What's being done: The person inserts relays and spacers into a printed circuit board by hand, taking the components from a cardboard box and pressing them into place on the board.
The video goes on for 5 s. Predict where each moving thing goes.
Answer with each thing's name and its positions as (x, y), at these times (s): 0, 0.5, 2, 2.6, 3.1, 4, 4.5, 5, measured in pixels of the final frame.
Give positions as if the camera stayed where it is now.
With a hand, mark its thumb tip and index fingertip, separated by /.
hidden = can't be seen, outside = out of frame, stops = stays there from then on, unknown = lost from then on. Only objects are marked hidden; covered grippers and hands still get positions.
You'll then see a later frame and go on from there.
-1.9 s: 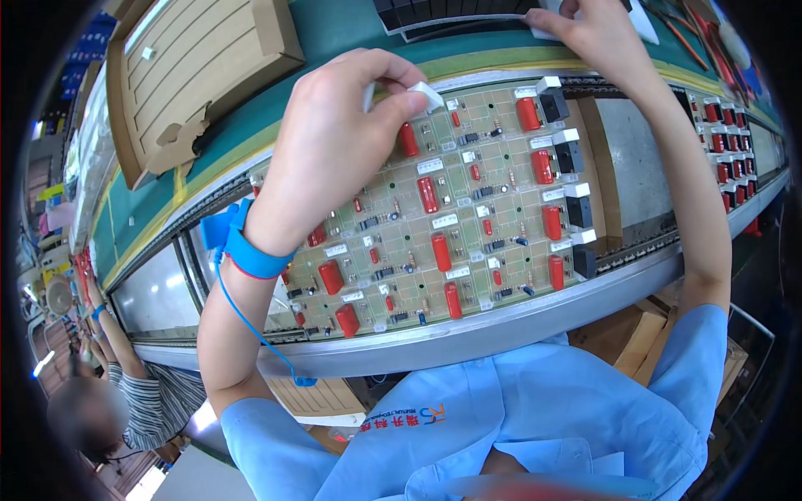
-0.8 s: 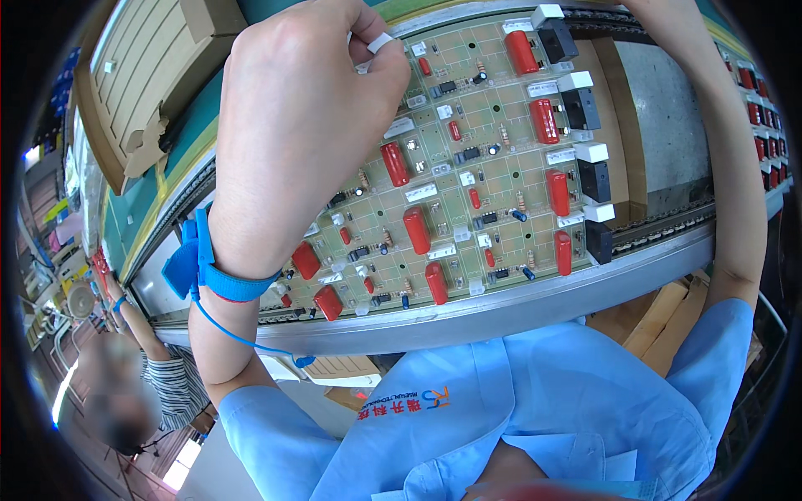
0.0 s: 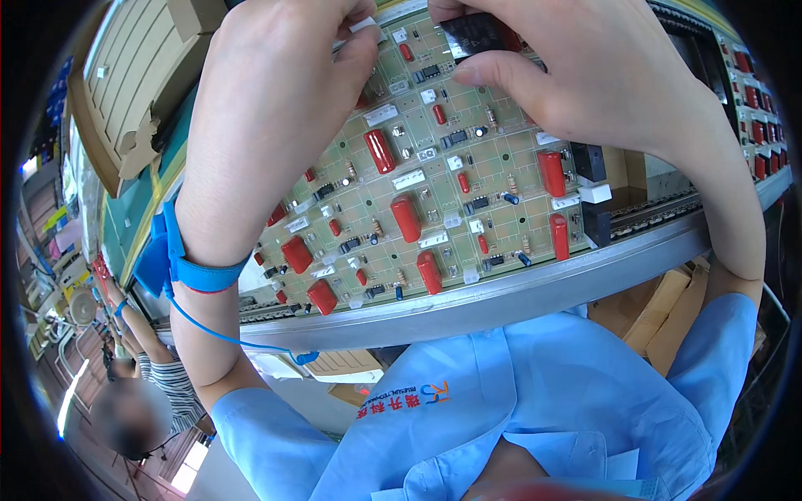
black relay: (474, 34) (442, 29) (345, 87) (352, 84) stops
white plastic spacer: hidden (250, 51) (219, 156) (241, 152) (256, 167) (386, 92) (395, 99) (401, 109)
left hand: (370, 34)/(363, 13) (255, 45)/(291, 19) (203, 157)/(252, 122) (231, 156)/(262, 131) (254, 175)/(262, 144) (379, 97)/(378, 66) (388, 103)/(390, 77) (392, 106)/(405, 85)
right hand: (488, 80)/(497, 35) (489, 63)/(458, 17) (448, 62)/(399, 45) (451, 58)/(396, 47) unknown

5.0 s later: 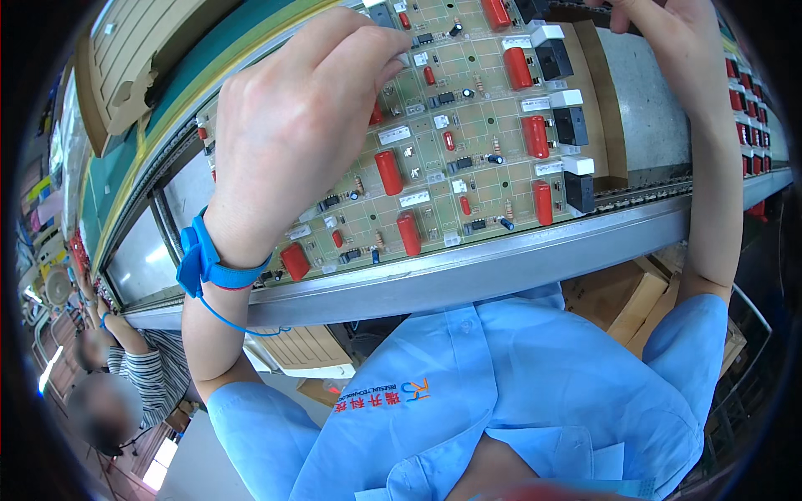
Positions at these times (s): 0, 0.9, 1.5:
black relay: hidden (472, 40) (434, 78)
white plastic spacer: hidden (259, 80) (263, 59)
left hand: (392, 61)/(408, 40) (298, 76)/(305, 29) (274, 46)/(278, 36)
right hand: outside (513, 52)/(488, 17) (483, 91)/(440, 65)

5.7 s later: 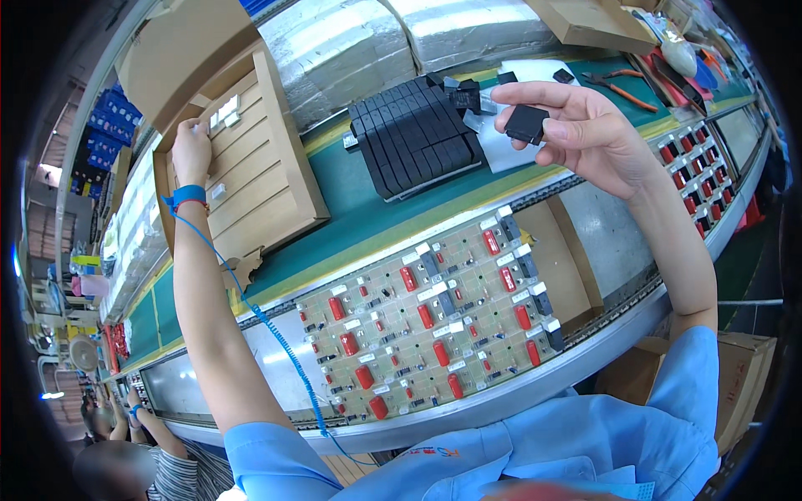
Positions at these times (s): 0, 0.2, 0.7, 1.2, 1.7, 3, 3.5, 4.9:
black relay: (526, 124) (519, 158) (479, 312) (458, 335) (464, 334) (454, 333) stops
white plastic spacer: hidden hidden hidden hidden (352, 310) (378, 339) (382, 344) (469, 360)
bunch of white plastic spacers: hidden (146, 178) (136, 255) (154, 387) (331, 340) (343, 338) (346, 346) (443, 370)
left hand: (204, 122)/(193, 124) (138, 166)/(140, 159) (98, 254)/(107, 231) (130, 362)/(140, 329) (339, 317)/(358, 285) (372, 340)/(379, 309) (379, 345)/(378, 327) (452, 365)/(451, 355)
right hand: (551, 124)/(502, 100) (542, 161)/(494, 132) (499, 317)/(477, 298) (480, 339)/(460, 328) (492, 335)/(467, 328) (523, 115)/(511, 100) (498, 105)/(485, 86) unknown

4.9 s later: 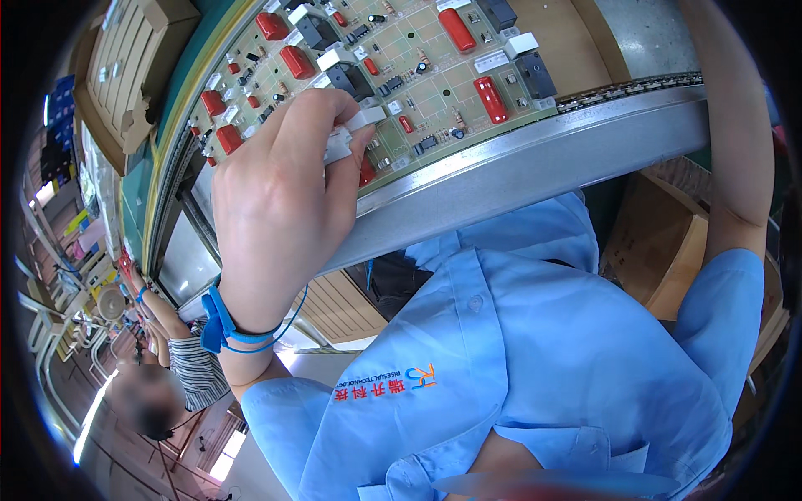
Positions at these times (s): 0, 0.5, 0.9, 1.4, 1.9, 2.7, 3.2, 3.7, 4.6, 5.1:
green printed circuit board panel: (338, 90) (338, 90) (338, 90) (338, 90) (338, 90) (338, 90) (338, 90) (378, 57) (443, 9) (443, 9)
white plastic spacer: (366, 119) (370, 119) (365, 117) (551, 50) stops
black relay: hidden hidden hidden (469, 49) (443, 126) (449, 116) (564, 80) stops
white plastic spacer: hidden hidden hidden (226, 100) (202, 102) (194, 115) hidden hidden outside outside
bunch of white plastic spacers: (336, 145) (294, 146) (262, 147) (226, 151) (212, 167) (204, 177) (218, 180) (229, 183) (232, 9) outside
left hand: (356, 138)/(342, 117) (352, 141)/(342, 121) (354, 138)/(339, 122) (202, 101)/(258, 55) (178, 131)/(213, 72) (163, 124)/(201, 96) (190, 192)/(207, 165) (238, 171)/(255, 145) outside outside

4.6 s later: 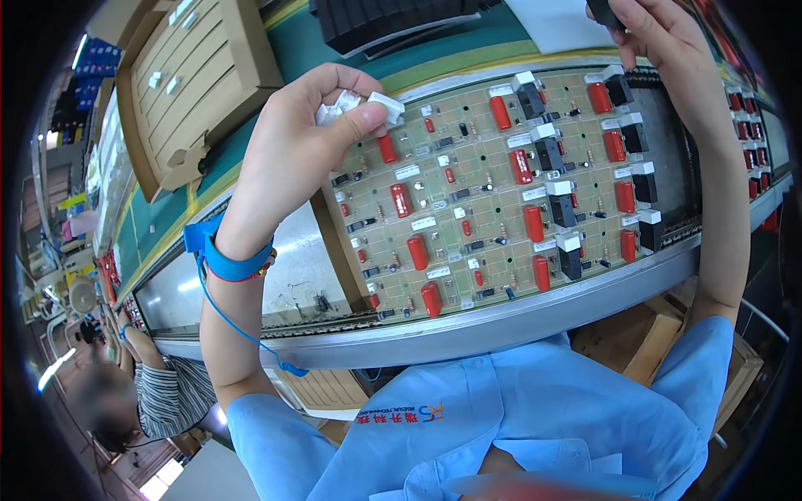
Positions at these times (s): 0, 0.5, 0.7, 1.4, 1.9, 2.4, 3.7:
white plastic spacer: (386, 109) (405, 99) (405, 101) (420, 100) (410, 106) stops
black relay: (606, 13) (596, 33) (592, 40) (575, 71) (500, 104) (466, 112) (428, 128)
white plastic spacer: hidden hidden hidden hidden (321, 123) (302, 169) (310, 191)
bunch of white plastic spacers: (336, 110) (371, 101) (373, 107) (388, 114) (303, 179) (285, 221) (301, 198)
left hand: (380, 111)/(377, 108) (404, 102)/(390, 92) (406, 110)/(393, 96) (412, 111)/(405, 93) (323, 113)/(355, 94) (297, 164)/(329, 143) (324, 187)/(340, 157)
right hand: outside (611, 29)/(586, 9) (599, 34)/(576, 11) (572, 77)/(555, 45) (528, 109)/(496, 73) (449, 81)/(456, 89) (446, 144)/(441, 110)

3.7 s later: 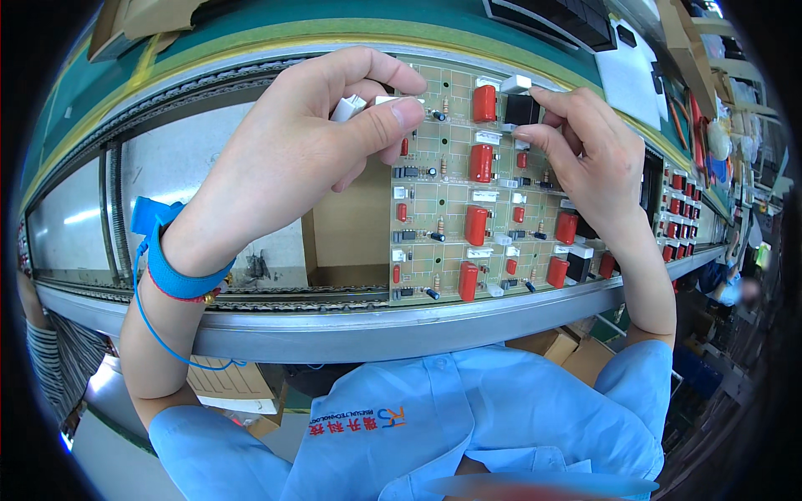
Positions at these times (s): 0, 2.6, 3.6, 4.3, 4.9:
white plastic spacer: (383, 104) (504, 127) (515, 136) stops
black relay: hidden hidden (582, 187) (534, 163) (520, 165)
bunch of white plastic spacers: (347, 109) hidden (379, 140) (382, 129) (384, 121)
left hand: (422, 108)/(421, 86) (496, 131)/(506, 110) (406, 101)/(426, 92) (404, 117)/(423, 112) (409, 123)/(419, 106)

